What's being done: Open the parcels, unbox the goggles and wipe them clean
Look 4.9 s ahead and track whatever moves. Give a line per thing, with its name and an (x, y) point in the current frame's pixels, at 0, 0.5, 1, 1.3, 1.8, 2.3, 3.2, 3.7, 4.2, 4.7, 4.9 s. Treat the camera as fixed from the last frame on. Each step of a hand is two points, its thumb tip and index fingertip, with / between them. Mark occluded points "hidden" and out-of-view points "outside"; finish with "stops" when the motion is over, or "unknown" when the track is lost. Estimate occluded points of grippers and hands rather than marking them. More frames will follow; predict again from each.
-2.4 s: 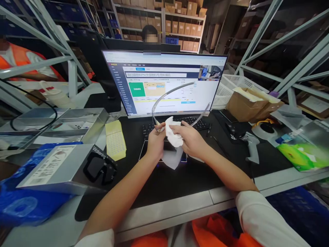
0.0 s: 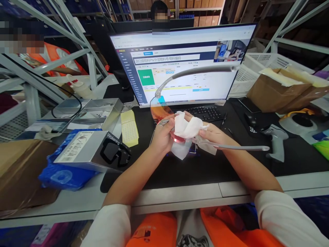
goggles with tinted mirrored lens and gray arms: (171, 125) (172, 128) (170, 128) (166, 122) (144, 123) (160, 124) (154, 112) (163, 122) (172, 124) (180, 133) (181, 131)
crumpled white wipe: (188, 126) (208, 108) (197, 109) (185, 116) (206, 111) (202, 112) (195, 115) (207, 107) (216, 107) (193, 130) (194, 131)
left hand: (174, 119)/(180, 117) (173, 127)/(169, 116) (179, 131)/(168, 119) (171, 121)/(163, 118) (146, 120)/(137, 107) (164, 130)/(156, 116) (155, 111)/(149, 103) (163, 120)/(172, 113) (179, 125)/(187, 124) (183, 129)/(193, 131) (183, 128)/(193, 132)
right hand: (198, 133)/(181, 124) (238, 96)/(226, 95) (185, 132)/(181, 119) (184, 132)/(176, 122) (202, 120)/(196, 117) unknown

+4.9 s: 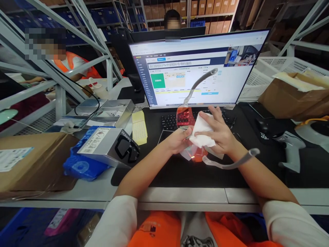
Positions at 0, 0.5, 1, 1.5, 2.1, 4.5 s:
goggles with tinted mirrored lens and gray arms: (189, 132) (188, 126) (180, 113) (191, 123) (192, 121) (196, 143)
crumpled white wipe: (202, 132) (210, 117) (210, 119) (199, 129) (208, 120) (226, 112)
left hand: (191, 129)/(200, 133) (191, 121)/(194, 121) (174, 115)/(167, 109) (183, 125)/(185, 118) (185, 121)/(183, 115) (198, 139)/(207, 147)
right hand: (203, 141)/(192, 137) (214, 116)/(203, 110) (215, 118)/(202, 118) (193, 139)/(186, 131) (209, 127)/(197, 117) (222, 126)/(208, 118)

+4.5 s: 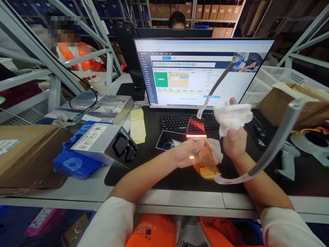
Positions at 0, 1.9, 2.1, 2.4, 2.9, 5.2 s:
goggles with tinted mirrored lens and gray arms: (200, 146) (196, 124) (196, 123) (197, 125) (201, 125) (197, 151)
crumpled white wipe: (232, 117) (204, 129) (205, 127) (208, 123) (212, 125) (207, 129)
left hand: (203, 142)/(211, 151) (186, 125)/(191, 114) (187, 124)/(191, 114) (187, 123)/(189, 114) (193, 126)/(191, 113) (203, 144)/(211, 151)
right hand: (228, 130)/(212, 121) (195, 139)/(187, 138) unknown

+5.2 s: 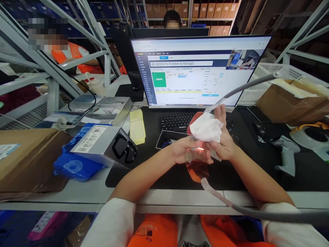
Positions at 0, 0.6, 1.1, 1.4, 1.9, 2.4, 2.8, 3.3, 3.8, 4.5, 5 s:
goggles with tinted mirrored lens and gray arms: (197, 150) (200, 138) (201, 141) (202, 143) (199, 139) (194, 131) (196, 131) (189, 129) stops
crumpled white wipe: (206, 128) (233, 106) (230, 111) (213, 120) (230, 108) (228, 112) (227, 115) (206, 127) (228, 113) (205, 131) (226, 121)
left hand: (202, 143)/(210, 149) (203, 135)/(211, 139) (204, 137)/(214, 141) (207, 139)/(214, 147) (204, 136)/(211, 137) (199, 131)/(202, 123) (202, 133)/(205, 126) (195, 126)/(201, 123) (193, 129)/(194, 120) stops
right hand: (209, 146)/(203, 131) (236, 115)/(232, 100) (233, 121)/(219, 112) (208, 135)/(203, 121) (230, 120)/(222, 104) unknown

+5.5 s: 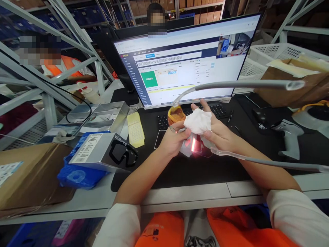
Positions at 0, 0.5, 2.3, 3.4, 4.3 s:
goggles with tinted mirrored lens and gray arms: (185, 130) (181, 127) (176, 134) (156, 118) (163, 114)
crumpled white wipe: (198, 121) (219, 106) (190, 127) (242, 103) hidden
left hand: (192, 129)/(194, 124) (185, 128)/(183, 116) (191, 133)/(178, 124) (152, 113)/(158, 105) (162, 110)/(158, 105)
right hand: (203, 136)/(187, 125) (226, 112)/(208, 105) (187, 149)/(181, 133) (251, 113)/(242, 124) unknown

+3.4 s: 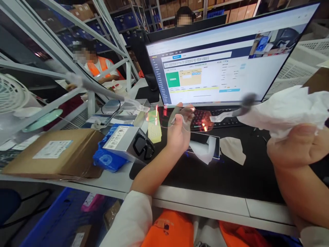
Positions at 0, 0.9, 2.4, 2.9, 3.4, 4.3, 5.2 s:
goggles with tinted mirrored lens and gray arms: (180, 118) (186, 114) (181, 103) (181, 104) (181, 104) (163, 105) (193, 116)
crumpled white wipe: (285, 112) hidden (325, 104) outside outside outside outside
translucent white wrapping sheet: (204, 151) (204, 151) (204, 151) (204, 151) (204, 151) (209, 125) (291, 176)
left hand: (178, 113)/(182, 105) (186, 111)/(181, 105) (178, 108)/(177, 94) unknown

